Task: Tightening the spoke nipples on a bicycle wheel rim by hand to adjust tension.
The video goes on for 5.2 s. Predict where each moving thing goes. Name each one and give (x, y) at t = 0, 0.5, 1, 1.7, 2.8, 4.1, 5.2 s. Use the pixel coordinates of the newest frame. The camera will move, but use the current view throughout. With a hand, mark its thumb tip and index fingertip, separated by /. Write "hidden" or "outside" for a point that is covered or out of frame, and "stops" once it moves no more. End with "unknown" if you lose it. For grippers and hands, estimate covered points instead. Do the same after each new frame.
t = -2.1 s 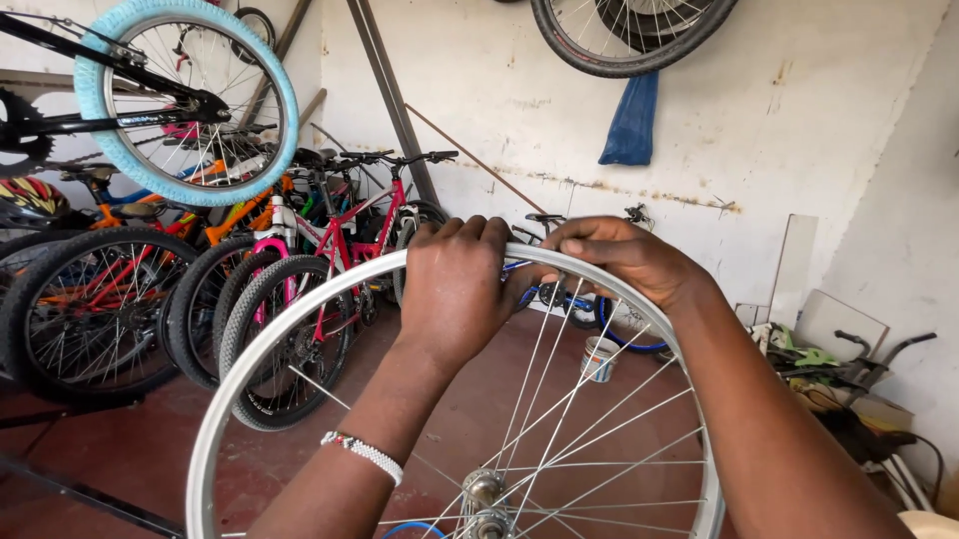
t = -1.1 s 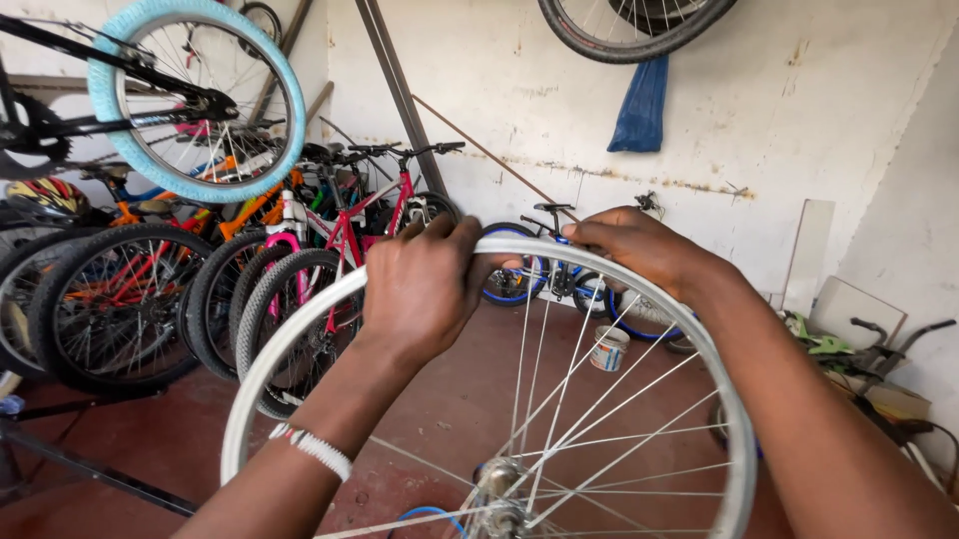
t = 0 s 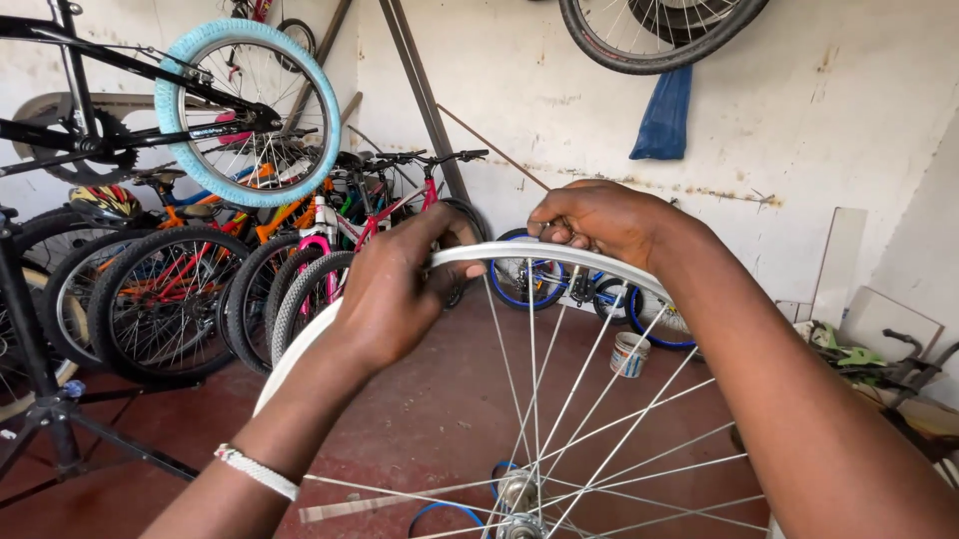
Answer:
silver spoked bicycle wheel without tire: (517, 482) (513, 472) (504, 478) stops
left hand: (479, 274)/(468, 246) (459, 280)/(443, 281) (475, 272)/(493, 267) (473, 266)/(497, 268) (489, 265)/(487, 270) (481, 271)/(493, 270) (528, 267)/(541, 294)
right hand: (537, 205)/(539, 224) (513, 196)/(550, 235) (503, 194)/(538, 240) (495, 217)/(514, 245) (495, 225)/(523, 247) (506, 202)/(518, 236) (499, 208)/(515, 233)

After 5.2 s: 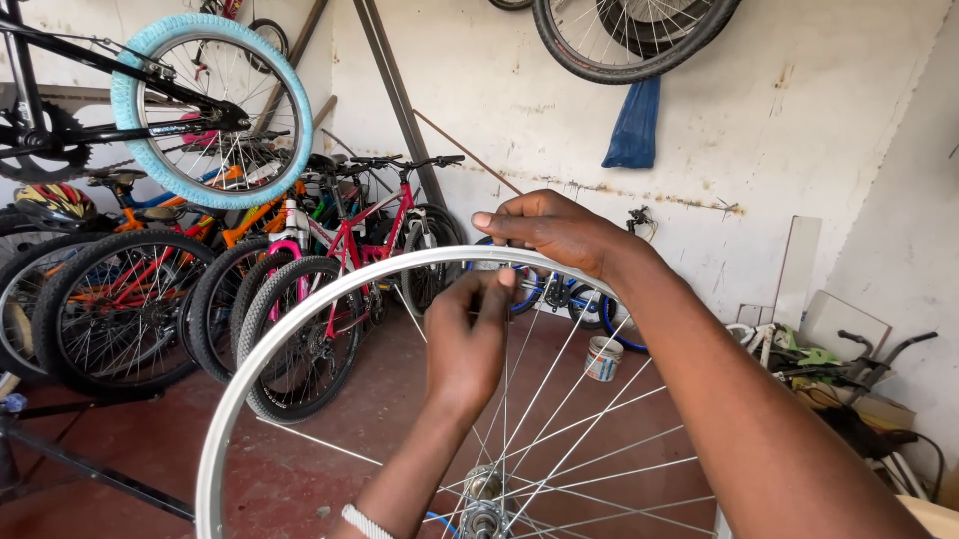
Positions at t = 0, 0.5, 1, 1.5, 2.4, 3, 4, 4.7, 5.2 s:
left hand: (509, 273)/(521, 300) (519, 277)/(511, 279) (514, 269)/(527, 271) (507, 270)/(526, 274) (496, 271)/(514, 272) (497, 276)/(501, 276) (495, 270)/(499, 269) (491, 271)/(504, 274) (498, 272)/(509, 277)
right hand: (480, 216)/(495, 240) (480, 219)/(496, 241) (478, 217)/(495, 240) (479, 205)/(499, 239) (503, 199)/(531, 254) (485, 234)/(518, 263) (490, 228)/(506, 269) stops

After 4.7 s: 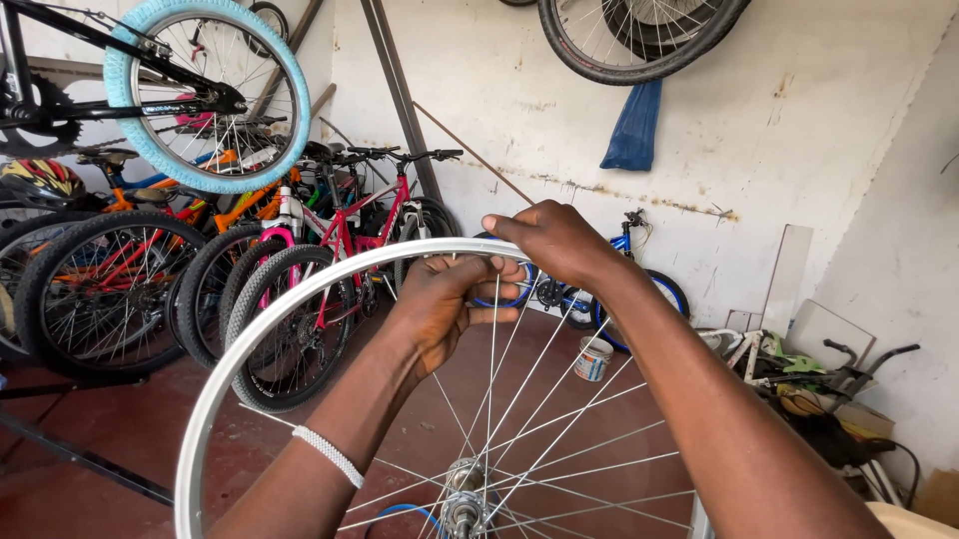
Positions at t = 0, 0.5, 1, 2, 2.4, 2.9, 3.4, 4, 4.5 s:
silver spoked bicycle wheel without tire: (466, 472) (469, 472) (468, 473) (469, 472) (470, 468) (474, 477) (480, 490) (477, 474) (479, 473)
left hand: (496, 263)/(508, 267) (504, 264)/(513, 270) (510, 270)/(496, 268) (503, 264)/(507, 269) (502, 263)/(509, 263) (495, 275)/(514, 263) (517, 328)/(518, 300) (556, 280)/(558, 279) (553, 281)/(538, 284)
right hand: (498, 222)/(507, 262) (498, 221)/(507, 261) (499, 223)/(513, 265) (497, 221)/(521, 268) (500, 221)/(521, 266) (510, 227)/(517, 260) (525, 202)/(537, 246) (516, 215)/(529, 246) (507, 219)/(525, 250)

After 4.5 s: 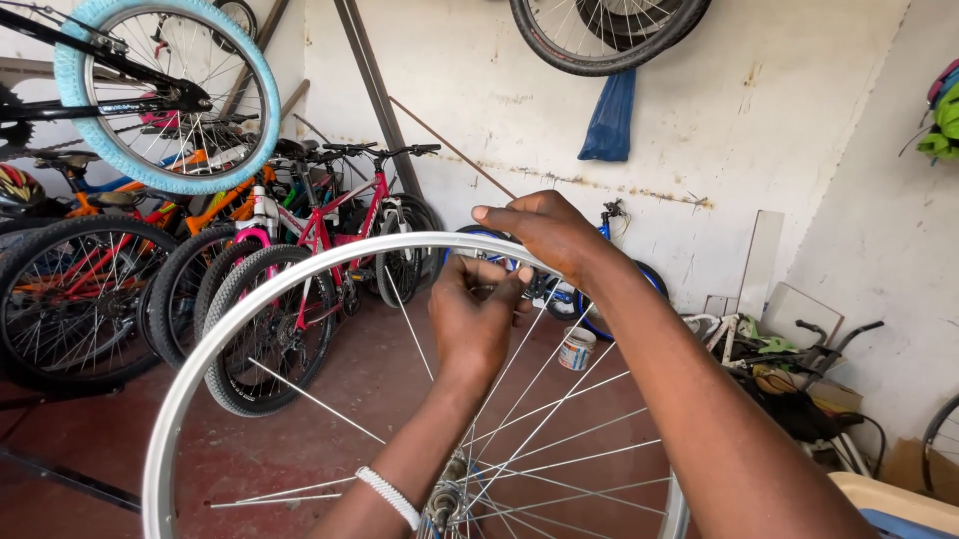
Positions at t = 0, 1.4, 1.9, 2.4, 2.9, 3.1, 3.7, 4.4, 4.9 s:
left hand: (521, 276)/(506, 280) (524, 277)/(517, 278) (523, 275)/(514, 276) (527, 272)/(521, 274) (519, 272)/(522, 270) (520, 281)/(519, 276) (529, 273)/(528, 277) (526, 273)/(525, 277) (526, 276)/(516, 276)

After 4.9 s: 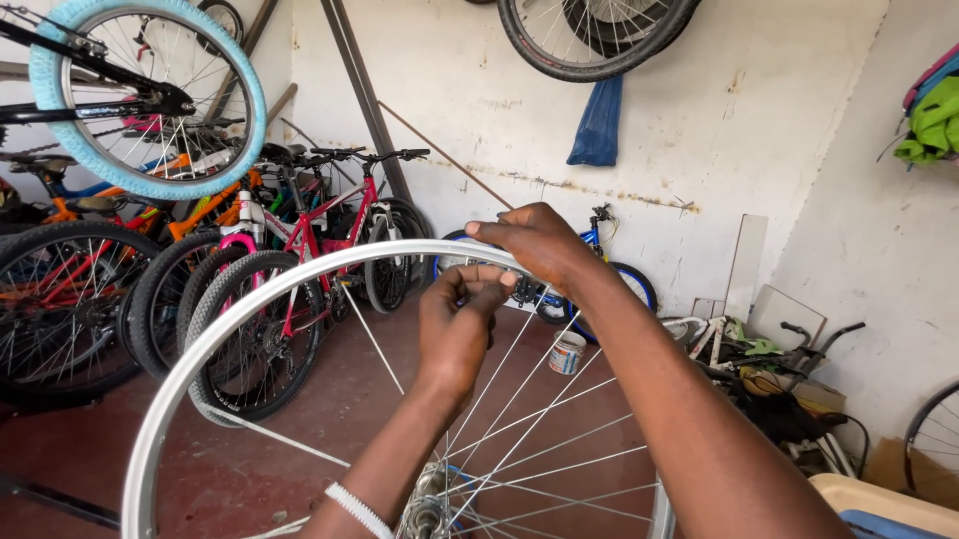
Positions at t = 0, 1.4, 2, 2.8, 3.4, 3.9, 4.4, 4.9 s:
silver spoked bicycle wheel without tire: (432, 479) (444, 462) (450, 457) (431, 474) (436, 463) (442, 460) (431, 470) (428, 469)
left hand: (511, 283)/(502, 283) (432, 272)/(415, 253) (441, 272)/(418, 253) (475, 286)/(421, 261) (474, 279)/(427, 263) (473, 273)/(430, 255) (498, 292)/(471, 255) (495, 279)/(470, 255)
right hand: (471, 231)/(494, 257) (468, 216)/(458, 237) (450, 242)/(429, 241) (480, 219)/(477, 229) (491, 241)/(475, 236) (484, 233)/(471, 241) (505, 204)/(505, 236) (521, 267)/(499, 252)

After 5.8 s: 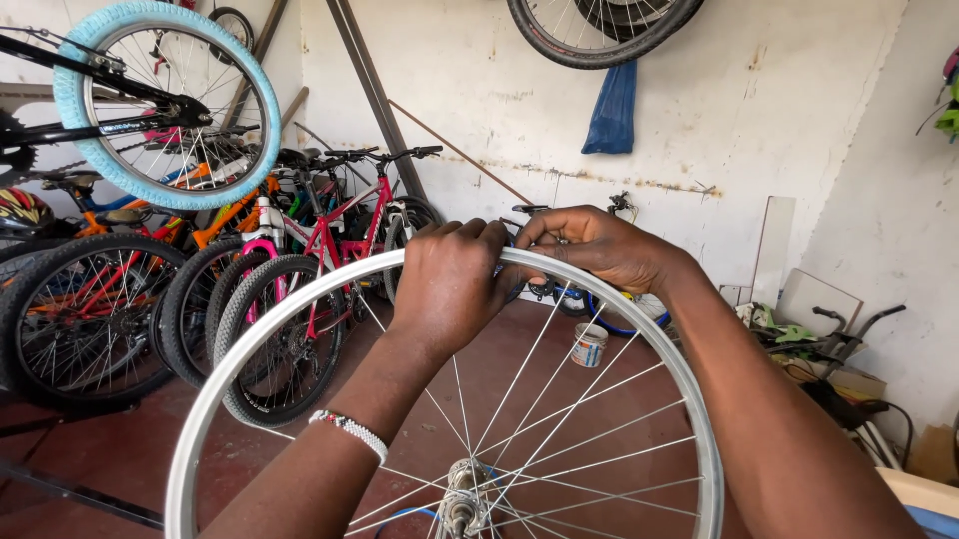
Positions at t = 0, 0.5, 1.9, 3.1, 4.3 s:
left hand: (528, 275)/(493, 253) (490, 277)/(461, 259) (491, 234)/(486, 244) (501, 228)/(488, 282) (486, 229)/(489, 268)
right hand: (532, 252)/(515, 250) (627, 182)/(628, 194) (474, 270)/(483, 277) (482, 269)/(483, 268) (487, 265)/(478, 262)

